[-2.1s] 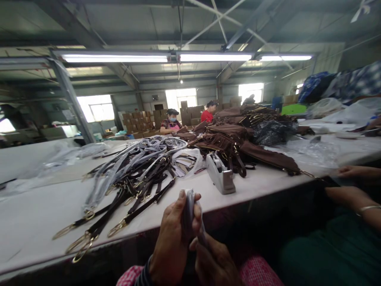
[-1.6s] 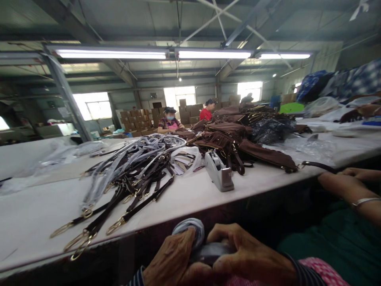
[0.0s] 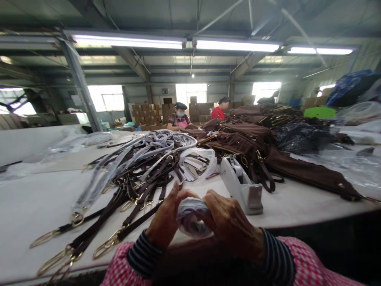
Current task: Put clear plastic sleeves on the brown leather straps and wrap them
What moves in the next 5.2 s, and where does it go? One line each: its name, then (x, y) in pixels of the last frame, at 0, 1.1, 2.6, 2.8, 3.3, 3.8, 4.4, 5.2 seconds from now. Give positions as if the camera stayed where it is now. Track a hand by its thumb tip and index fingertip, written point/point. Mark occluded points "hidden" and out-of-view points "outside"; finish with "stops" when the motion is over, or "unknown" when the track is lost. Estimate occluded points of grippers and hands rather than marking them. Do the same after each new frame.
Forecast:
brown strap in clear plastic sleeve: (194, 218) (198, 220) (199, 208) stops
left hand: (186, 182)/(196, 203) (195, 240)/(199, 237) (200, 217)/(199, 216) (200, 217)/(197, 219) (198, 219)/(195, 217) stops
right hand: (198, 210)/(203, 212) (212, 214)/(204, 208) (201, 198)/(205, 200) (197, 200)/(201, 203) (195, 169)/(196, 173) (187, 172)/(190, 172) (191, 173)/(192, 174) (188, 173)/(191, 173)

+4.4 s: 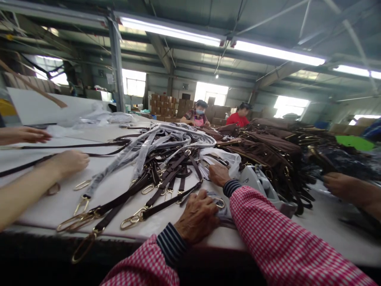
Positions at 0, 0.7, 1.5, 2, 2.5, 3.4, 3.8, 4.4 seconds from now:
brown strap in clear plastic sleeve: (220, 207) (219, 207) (218, 209) (221, 210) (219, 206) (235, 217) (238, 205) (223, 215)
white paper band: hidden hidden hidden (231, 191) (239, 187) (250, 231) (241, 218) (223, 212)
left hand: (219, 221)/(215, 219) (219, 221)/(214, 218) (218, 221)/(216, 218) (220, 218)/(216, 217) (218, 213)/(214, 212) (240, 211)/(235, 212) (238, 210)/(230, 214) (225, 225)/(224, 217)
right hand: (211, 173)/(210, 174) (207, 172)/(209, 173) (215, 171)/(215, 175) (244, 205)/(244, 208) (243, 191)/(246, 198) (266, 262)/(262, 268) (249, 230)/(243, 232) (229, 222)/(226, 211)

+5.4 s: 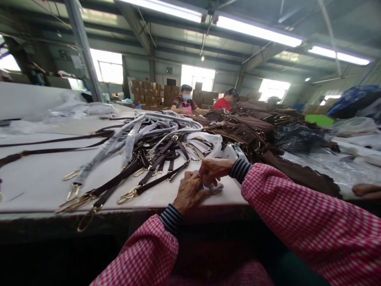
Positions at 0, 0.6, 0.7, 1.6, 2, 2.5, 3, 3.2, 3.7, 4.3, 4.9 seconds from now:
brown strap in clear plastic sleeve: (210, 185) (203, 179) (202, 179) (206, 183) (199, 171) (202, 167) (200, 163) (200, 163) (199, 164) (197, 163) (193, 163)
piece of clear tape: hidden hidden hidden hidden hidden (250, 165) (257, 176) (258, 175) (229, 179) (200, 173) (194, 166)
left hand: (210, 191)/(215, 185) (208, 189)/(206, 189) (207, 188)/(206, 188) (208, 193)/(205, 194) (202, 173)/(199, 178) (199, 172)/(198, 177) (197, 170)/(196, 173) (197, 170)/(196, 174) (198, 170)/(197, 174) (195, 168)/(196, 172) (194, 167)/(195, 172)
right hand: (206, 186)/(206, 187) (209, 186)/(206, 189) (208, 186)/(207, 189) (217, 203)/(207, 192) (261, 164)/(256, 164) (255, 165)/(255, 166) (259, 177)/(262, 181) (257, 175)/(262, 182) (228, 180)/(233, 188) (201, 170)/(207, 180) (197, 177)/(195, 161)

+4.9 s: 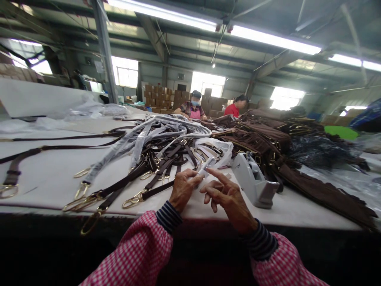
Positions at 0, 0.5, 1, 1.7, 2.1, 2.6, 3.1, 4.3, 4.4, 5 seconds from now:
brown strap in clear plastic sleeve: (202, 170) (198, 167) (197, 169) (198, 168) (198, 168) (195, 169) (200, 167) (202, 172) (201, 172) (203, 175)
left hand: (204, 175)/(204, 180) (199, 170)/(199, 176) (197, 169)/(197, 175) (198, 171)/(197, 176) (196, 166)/(195, 175) (195, 166)/(195, 175) (200, 170)/(198, 180) (201, 168)/(201, 176) (202, 169)/(201, 178) (205, 172)/(204, 181)
right hand: (207, 187)/(205, 169) (195, 193)/(202, 168) (193, 194)/(192, 171) (194, 197)/(196, 170) (193, 196)/(198, 169) (205, 191)/(202, 175) (207, 171)/(206, 176) (212, 169)/(209, 176) (209, 170)/(207, 177) (207, 174)/(208, 181)

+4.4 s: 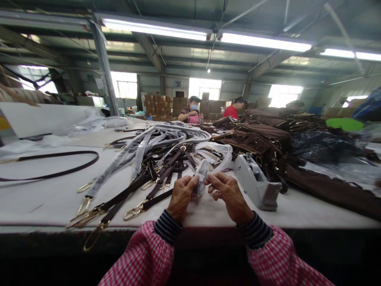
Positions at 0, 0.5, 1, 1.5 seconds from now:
brown strap in clear plastic sleeve: (201, 178) (203, 181) (202, 185) (203, 191)

